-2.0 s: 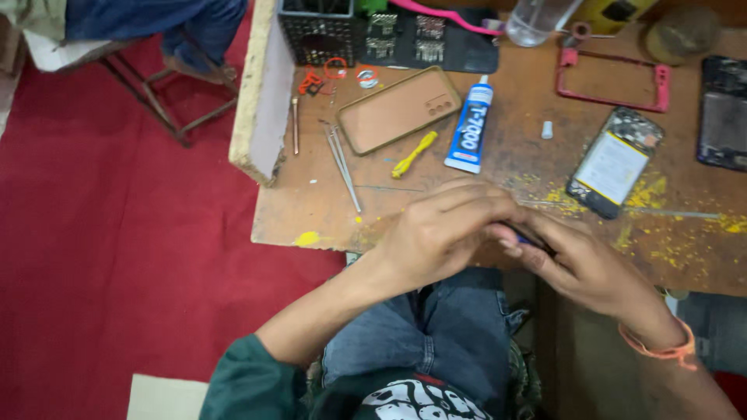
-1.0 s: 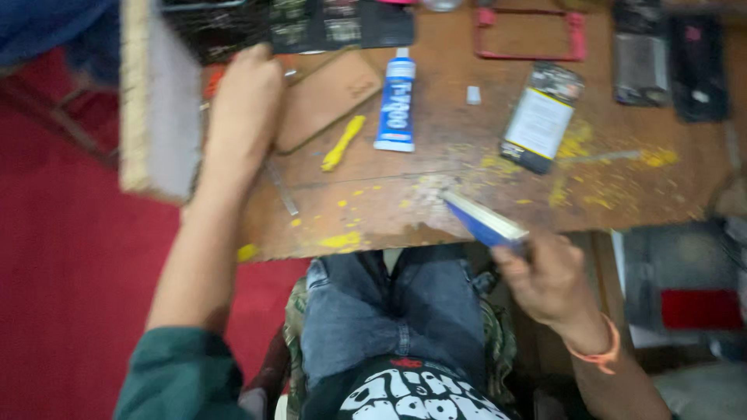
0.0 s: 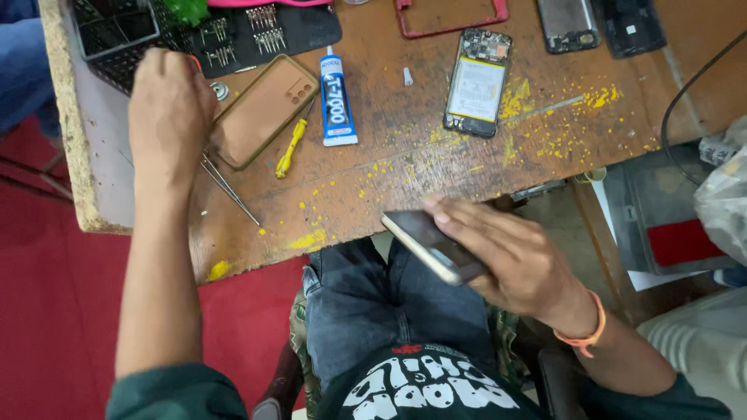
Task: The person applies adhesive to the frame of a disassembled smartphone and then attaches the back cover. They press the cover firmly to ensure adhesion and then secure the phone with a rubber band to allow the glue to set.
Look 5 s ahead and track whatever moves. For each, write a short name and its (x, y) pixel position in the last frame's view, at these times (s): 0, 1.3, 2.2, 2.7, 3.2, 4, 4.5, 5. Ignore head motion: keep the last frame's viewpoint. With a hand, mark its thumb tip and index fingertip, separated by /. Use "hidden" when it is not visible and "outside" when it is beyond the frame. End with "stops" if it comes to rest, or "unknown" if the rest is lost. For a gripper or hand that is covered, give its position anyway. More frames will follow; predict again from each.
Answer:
Oppo smartphone: (437, 246) (502, 279) (506, 276) (463, 257) (416, 256) (469, 266) (426, 280) (410, 275)
orange rubber band: (195, 63) (392, 321) (426, 300) (370, 296) (398, 257) (421, 290) (389, 279) (422, 273)
left hand: (189, 77)/(185, 75) (271, 355)/(297, 342) (351, 364)/(385, 353) (261, 351)/(315, 302) (420, 314)/(407, 231) (334, 378)/(331, 379) (357, 298)/(377, 245) (413, 296)/(411, 259)
right hand: (454, 271)/(452, 218) (517, 229)/(473, 249) (523, 238)/(477, 243) (479, 246)/(453, 226) (437, 279)/(421, 243) (495, 251)/(476, 245) (453, 296)/(438, 265) (432, 292)/(427, 265)

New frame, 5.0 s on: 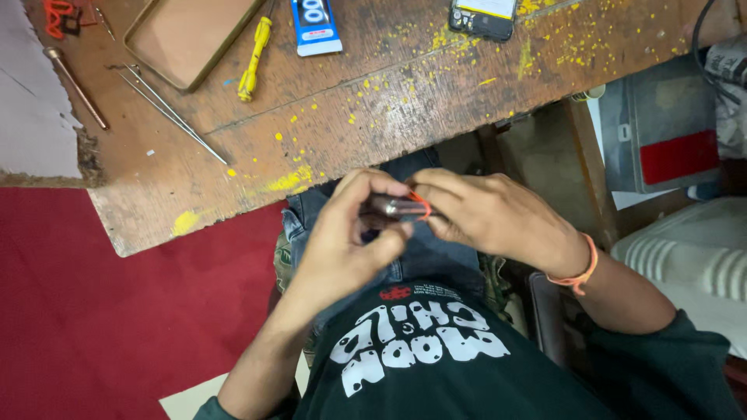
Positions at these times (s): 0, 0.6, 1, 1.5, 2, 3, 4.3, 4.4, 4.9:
Oppo smartphone: (406, 209) (420, 195) (426, 206) (415, 195) (411, 196) (407, 203) (474, 261) (476, 262) (476, 268)
orange rubber band: (421, 205) (422, 198) (433, 207) (420, 197) (417, 197) (411, 202) (454, 232) (455, 232) (454, 240)
left hand: (411, 233)/(407, 190) (400, 236)/(390, 225) (425, 227)/(411, 189) (418, 224)/(390, 201) (413, 226)/(383, 209) (378, 220)/(372, 208) (421, 248)/(411, 196) (421, 248)/(411, 196) (425, 258)/(408, 207)
right hand: (430, 227)/(425, 197) (433, 215)/(436, 191) (432, 232)/(433, 197) (436, 240)/(439, 182) (434, 234)/(435, 179) (439, 241)/(433, 187) (474, 205)/(440, 228) (473, 207)/(441, 228) (469, 215)/(441, 240)

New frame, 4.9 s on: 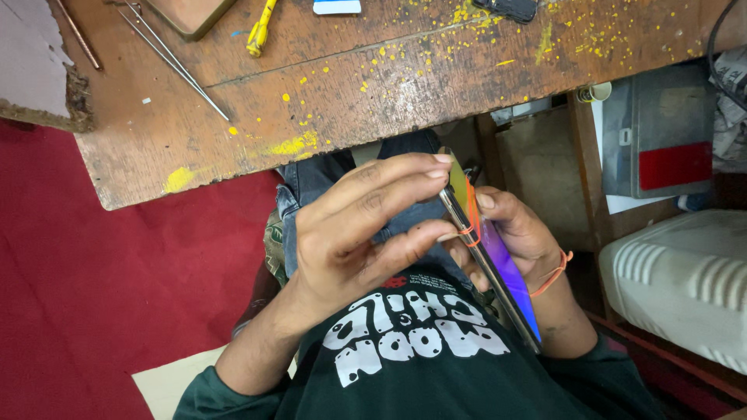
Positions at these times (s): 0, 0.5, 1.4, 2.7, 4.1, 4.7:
Oppo smartphone: (493, 251) (489, 253) (478, 268) (474, 255) (439, 214) (437, 187)
orange rubber band: (472, 220) (467, 224) (456, 236) (448, 220) (433, 197) (434, 185)
left hand: (445, 234)/(435, 175) (441, 233)/(432, 178) (416, 207)/(418, 186) (420, 226)/(409, 192) (386, 209)/(383, 155) (439, 200)/(423, 168)
right hand: (483, 198)/(452, 222) (480, 200)/(448, 222) (470, 216)/(445, 241) (481, 209)/(448, 236) (451, 211)/(436, 190) (443, 224)/(453, 175)

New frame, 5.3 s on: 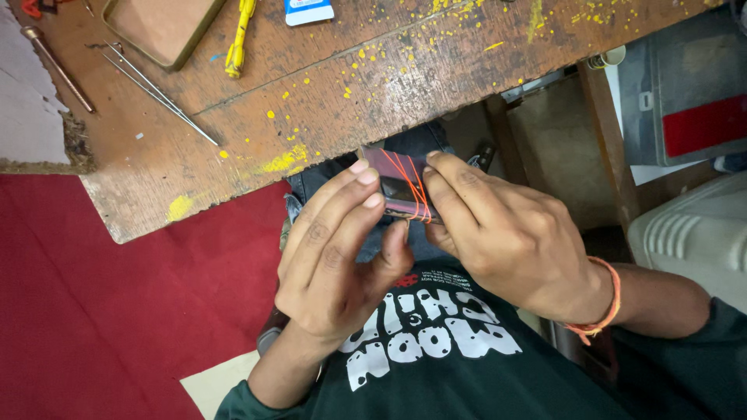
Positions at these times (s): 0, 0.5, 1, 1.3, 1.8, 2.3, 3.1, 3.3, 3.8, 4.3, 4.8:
Oppo smartphone: (409, 184) (405, 189) (404, 186) (405, 185) (407, 181) (406, 180) (402, 182) (403, 182) (404, 181) (455, 147) (475, 145)
orange rubber band: (411, 187) (408, 190) (406, 186) (404, 185) (406, 181) (404, 179) (400, 182) (401, 179) (401, 180) (462, 81) (523, 83)
left hand: (400, 211)/(375, 193) (366, 205)/(274, 200) (408, 226)/(305, 204) (393, 225)/(316, 216) (394, 213)/(327, 206) (403, 218)/(341, 208) (398, 215)/(345, 213) (414, 223)/(342, 214) (423, 225)/(335, 208) (405, 270)/(388, 199) (435, 248)/(418, 230)
right hand: (428, 223)/(436, 172) (430, 225)/(435, 170) (429, 206)/(433, 160) (430, 210)/(434, 161) (435, 204)/(434, 156) (433, 212)/(435, 157) (432, 213)/(432, 161) (436, 210)/(432, 161) (437, 209)/(434, 168) (487, 112)/(439, 115) (520, 143)/(480, 118)

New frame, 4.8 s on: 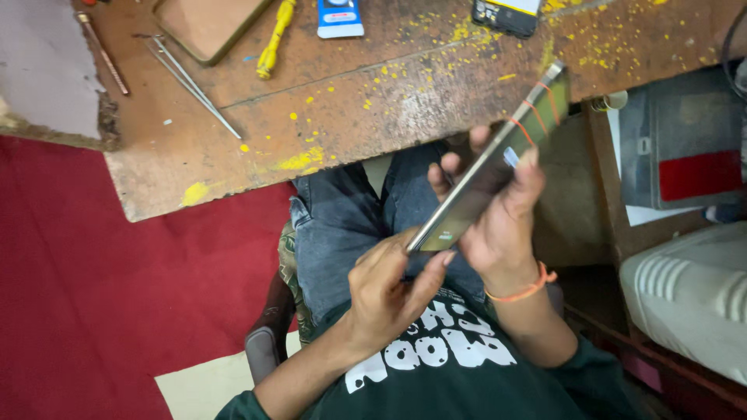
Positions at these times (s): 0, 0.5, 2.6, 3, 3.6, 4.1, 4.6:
Oppo smartphone: (490, 163) (458, 236) (433, 228) (431, 247) (427, 242) (457, 250) (437, 270)
orange rubber band: (537, 112) (519, 234) (431, 244) (423, 292) (423, 294) (458, 313) (479, 285)
orange rubber band: hidden hidden hidden (395, 197) (391, 215) (388, 229) (424, 223)
left hand: (447, 255)/(433, 236) (351, 250)/(375, 220) outside (390, 217)/(392, 209) (396, 232)/(402, 222) (337, 222)/(346, 233) (353, 237)/(393, 221)
right hand: (531, 166)/(494, 141) (603, 312)/(511, 204) (453, 234)/(445, 219) (457, 224)/(427, 214) (450, 212)/(427, 214) (474, 220)/(448, 230) (438, 255)/(428, 256)

